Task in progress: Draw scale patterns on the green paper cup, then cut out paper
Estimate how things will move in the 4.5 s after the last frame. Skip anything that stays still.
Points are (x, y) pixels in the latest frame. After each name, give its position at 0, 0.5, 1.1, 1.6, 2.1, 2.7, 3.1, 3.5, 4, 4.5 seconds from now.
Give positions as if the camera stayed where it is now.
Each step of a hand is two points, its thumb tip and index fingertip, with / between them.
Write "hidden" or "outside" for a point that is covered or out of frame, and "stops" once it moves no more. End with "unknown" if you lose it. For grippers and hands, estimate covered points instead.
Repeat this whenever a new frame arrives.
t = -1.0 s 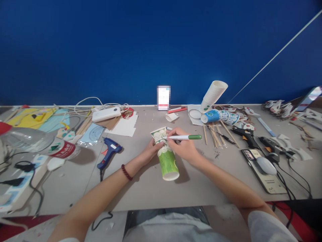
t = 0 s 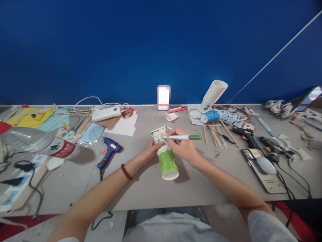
white marker with green cap: (183, 137) (185, 136) (185, 134) (186, 132) (189, 133) (184, 138) stops

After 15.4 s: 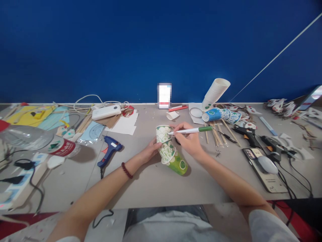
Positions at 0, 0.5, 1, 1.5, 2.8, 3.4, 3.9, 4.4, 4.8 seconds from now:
green and white paper cup craft: (169, 151) (169, 151) (168, 151) (168, 151) (162, 151) stops
white marker with green cap: (191, 130) (190, 131) (191, 129) (191, 128) (187, 132) (184, 132) (186, 133) stops
left hand: (162, 144)/(166, 136) (162, 143)/(166, 136) (161, 142)/(167, 136) (160, 139)/(167, 135) (157, 134)/(168, 138) stops
right hand: (176, 134)/(176, 134) (174, 134)/(175, 135) (175, 130)/(176, 132) (175, 129)/(176, 129) (172, 131)/(172, 131) (170, 133)/(169, 131) (171, 134)/(172, 134) (171, 135)/(173, 135) (172, 131)/(172, 131)

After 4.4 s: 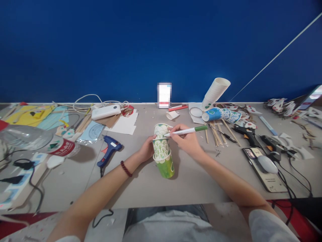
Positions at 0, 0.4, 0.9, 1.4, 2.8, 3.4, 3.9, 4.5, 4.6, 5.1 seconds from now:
right hand: (171, 134)/(172, 134) (172, 131)/(172, 131) (172, 134)/(172, 134) (172, 131)/(173, 132) (174, 129)/(174, 129) (174, 128)/(174, 128) (171, 131)/(172, 131) (170, 133)/(171, 133) (171, 133)/(172, 133) (172, 134)/(173, 134)

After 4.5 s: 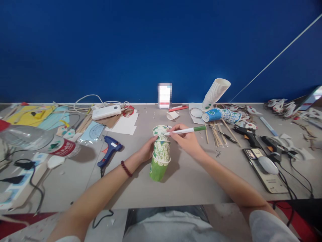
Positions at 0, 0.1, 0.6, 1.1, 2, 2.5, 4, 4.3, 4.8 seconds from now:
left hand: (159, 136)/(165, 137) (159, 136)/(166, 137) (159, 136)/(165, 138) (159, 136)/(165, 138) (159, 136)/(166, 138) (159, 136)/(166, 138) (165, 145)/(166, 141) stops

